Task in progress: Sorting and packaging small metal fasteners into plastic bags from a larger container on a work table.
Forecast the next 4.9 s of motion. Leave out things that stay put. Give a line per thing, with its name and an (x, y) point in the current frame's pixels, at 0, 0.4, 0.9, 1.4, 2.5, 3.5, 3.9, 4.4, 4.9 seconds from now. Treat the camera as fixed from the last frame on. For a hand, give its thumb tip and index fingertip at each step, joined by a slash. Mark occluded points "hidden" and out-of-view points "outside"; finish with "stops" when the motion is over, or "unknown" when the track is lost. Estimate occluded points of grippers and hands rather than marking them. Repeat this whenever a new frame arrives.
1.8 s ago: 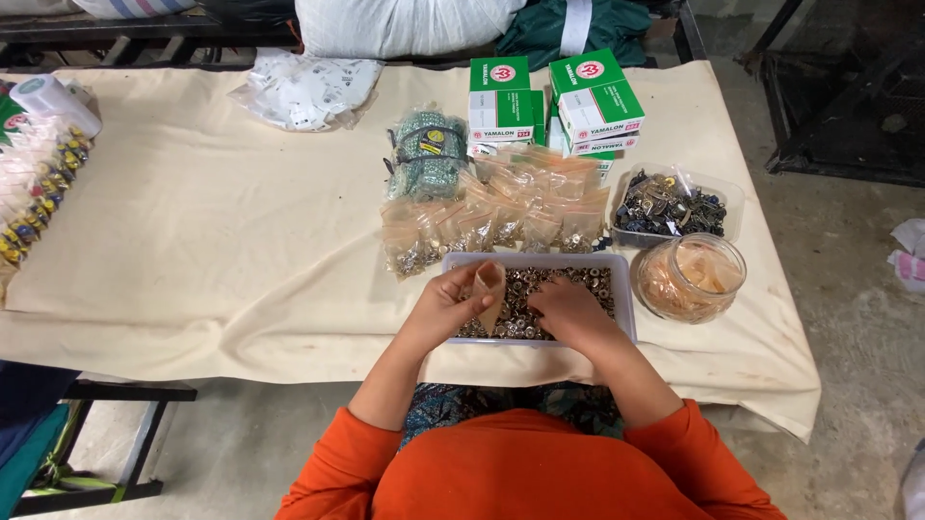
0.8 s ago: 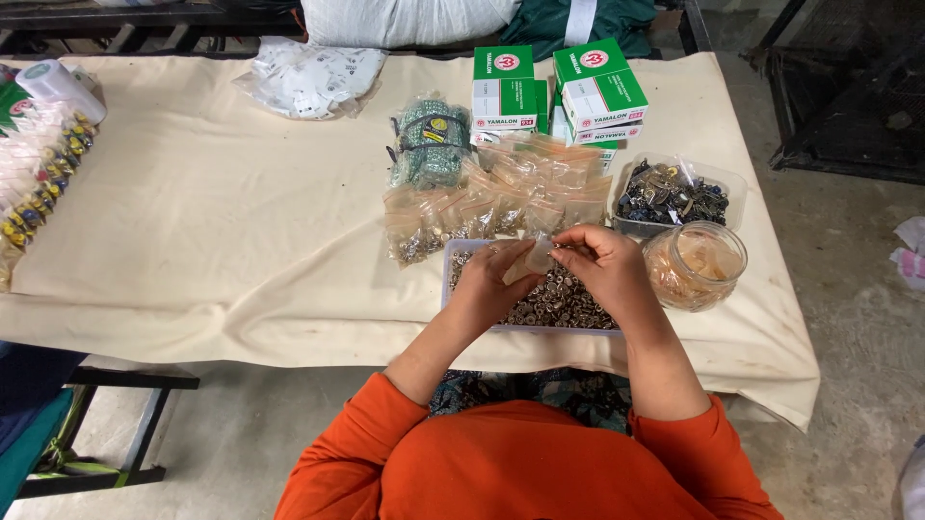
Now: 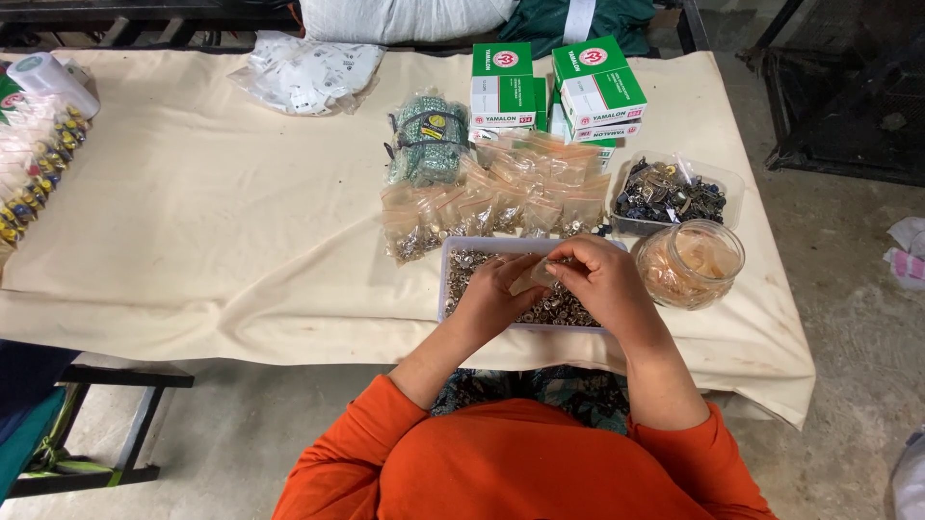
small clear plastic zip bag: (533, 274) (527, 268) (515, 266) (525, 259) (539, 260) (537, 274) (528, 258) (526, 249) (535, 251)
left hand: (545, 288)/(542, 254) (538, 285)/(532, 251) (527, 280)/(518, 244) (536, 273)/(530, 237) (551, 277)/(548, 241) (557, 287)/(552, 254) (541, 273)/(534, 238) (538, 266)/(529, 228) (544, 269)/(537, 234)
right hand: (550, 266)/(547, 256) (561, 260)/(558, 254) (556, 297)/(548, 282) (573, 275)/(564, 260) (562, 263)/(550, 250) (554, 261)/(541, 256) (566, 277)/(556, 264) (564, 272)/(557, 270) (564, 248)/(557, 242)

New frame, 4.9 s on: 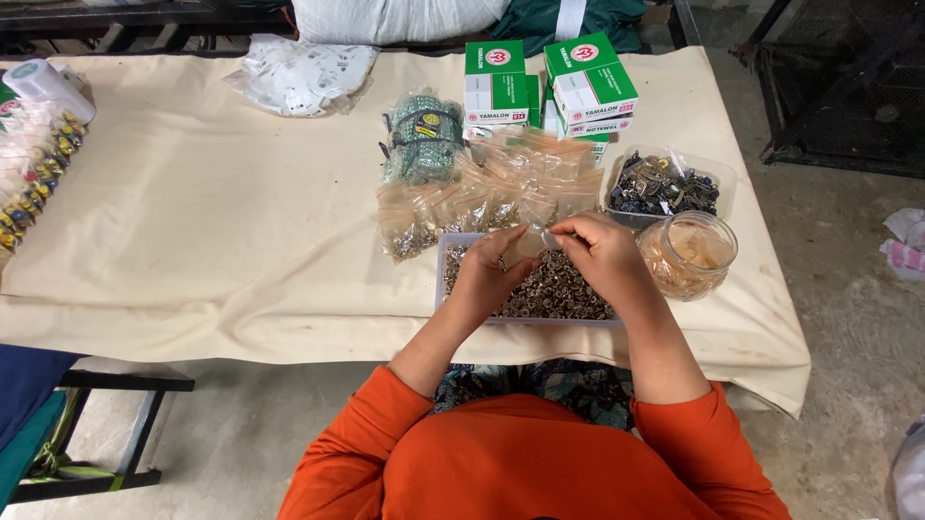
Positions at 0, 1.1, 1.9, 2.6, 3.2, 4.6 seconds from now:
right hand: (556, 240)/(550, 234) (550, 249)/(542, 233) (553, 284)/(549, 276) (550, 240)/(540, 234) (543, 294)/(541, 282) (544, 296)/(536, 272)

